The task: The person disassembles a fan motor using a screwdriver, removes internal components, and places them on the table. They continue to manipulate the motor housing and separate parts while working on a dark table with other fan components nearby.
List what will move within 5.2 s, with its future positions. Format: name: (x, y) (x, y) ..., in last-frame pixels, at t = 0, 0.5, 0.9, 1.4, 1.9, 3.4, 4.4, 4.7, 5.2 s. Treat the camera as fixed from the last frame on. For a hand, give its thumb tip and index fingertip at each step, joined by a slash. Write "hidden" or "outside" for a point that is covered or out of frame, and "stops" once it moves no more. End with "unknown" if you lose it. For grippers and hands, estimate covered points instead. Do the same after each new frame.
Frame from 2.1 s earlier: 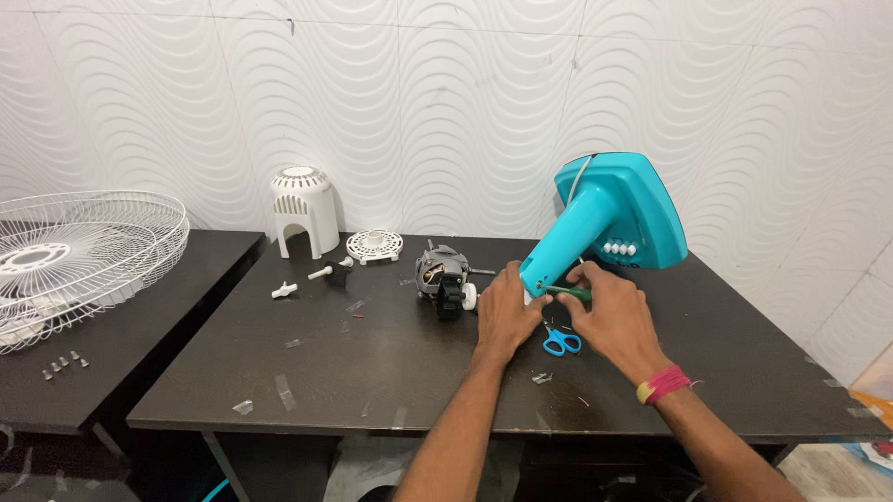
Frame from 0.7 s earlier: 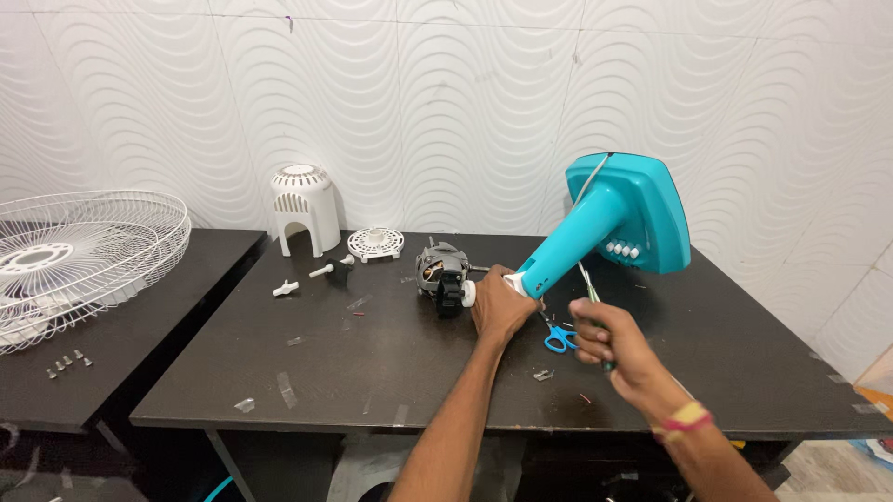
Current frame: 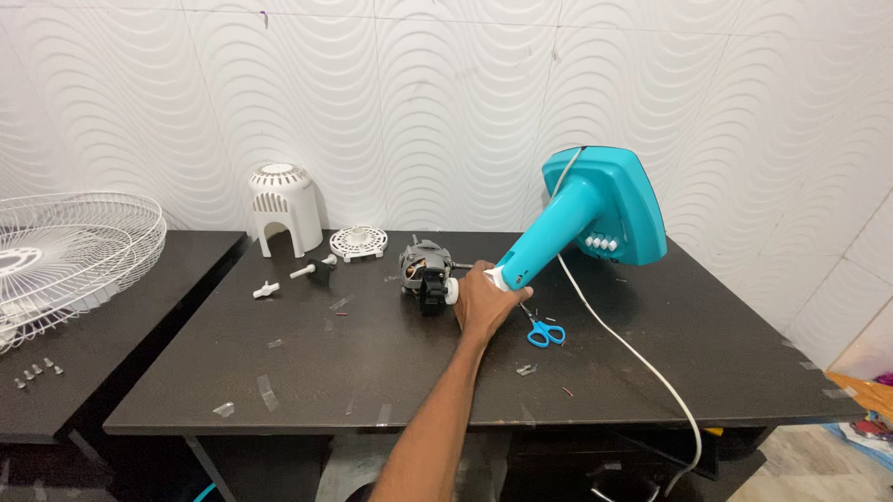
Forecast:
green-handled screwdriver: hidden hidden hidden (570, 301) hidden hidden (580, 332) stops
left hand: (530, 295)/(497, 272) (526, 289)/(494, 269) (528, 287)/(497, 269) (528, 286)/(494, 269) (525, 288)/(498, 271) (524, 282)/(493, 261) (498, 268)/(470, 247) (486, 260)/(475, 247) (477, 257)/(472, 248)
right hand: (584, 307)/(582, 326) (589, 310)/(572, 329) (644, 348)/(600, 378) (570, 299)/(561, 303) (527, 290)/(534, 278) (550, 281)/(542, 291) (517, 302)/(503, 286) (517, 308)/(502, 287) (504, 301)/(501, 293)

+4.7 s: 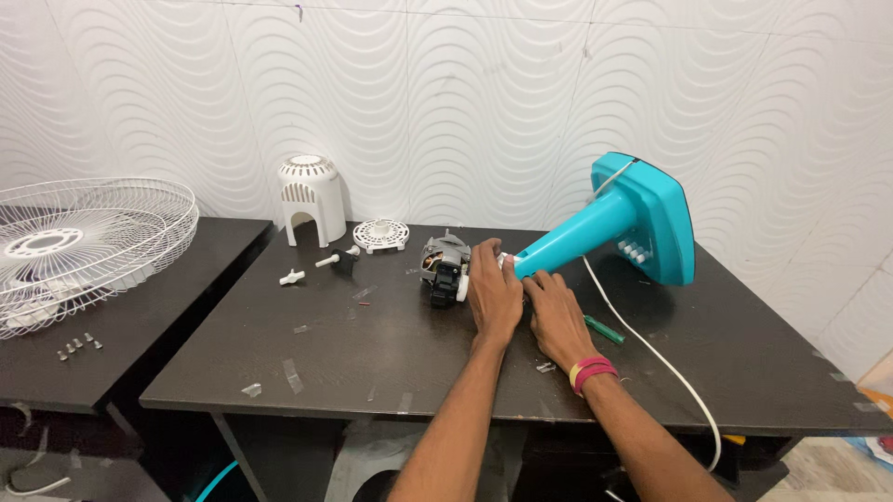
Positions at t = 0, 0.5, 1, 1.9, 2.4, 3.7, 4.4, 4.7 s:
left hand: (508, 257)/(497, 244) (500, 253)/(494, 245) (508, 273)/(511, 271) (528, 320)/(518, 306) (529, 315)/(515, 306) (522, 311)/(517, 308) stops
right hand: (537, 306)/(523, 284) (524, 298)/(522, 291) (524, 294)/(527, 298) (528, 294)/(527, 302) (529, 301)/(526, 290) (528, 297)/(520, 281) (523, 303)/(531, 282) (526, 300)/(523, 285)

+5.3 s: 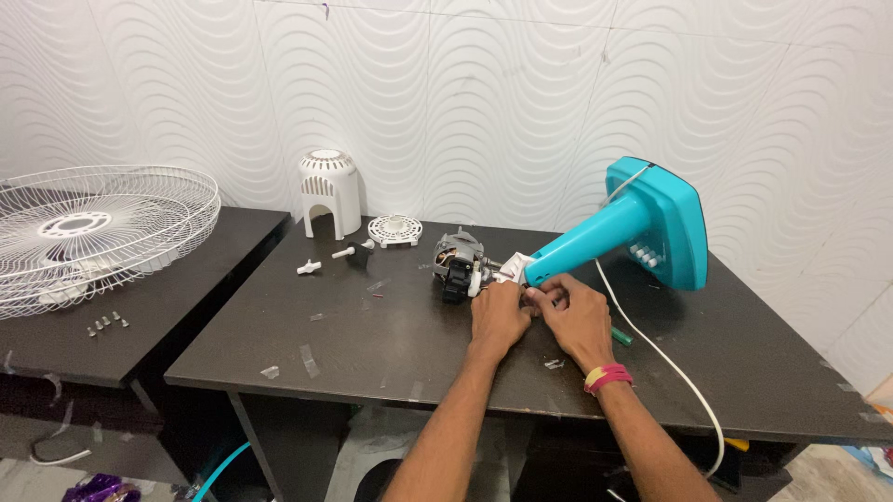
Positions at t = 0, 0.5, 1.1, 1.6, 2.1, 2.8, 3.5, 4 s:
small metal bolt: hidden hidden hidden (538, 294) (543, 286) (559, 278) (542, 279) (512, 277)
left hand: (534, 309)/(526, 300) (530, 308)/(524, 301) (532, 306)/(527, 299) (539, 305)/(534, 291) (551, 311)/(544, 285) (524, 298)/(540, 290) (547, 283)/(541, 275) (508, 279)/(508, 268)
right hand: (536, 296)/(546, 290) (536, 299)/(532, 279) (536, 298)/(535, 283) (544, 285)/(544, 287) (549, 276)/(550, 294) (566, 266)/(565, 284) (551, 270)/(547, 288) (532, 267)/(512, 286)

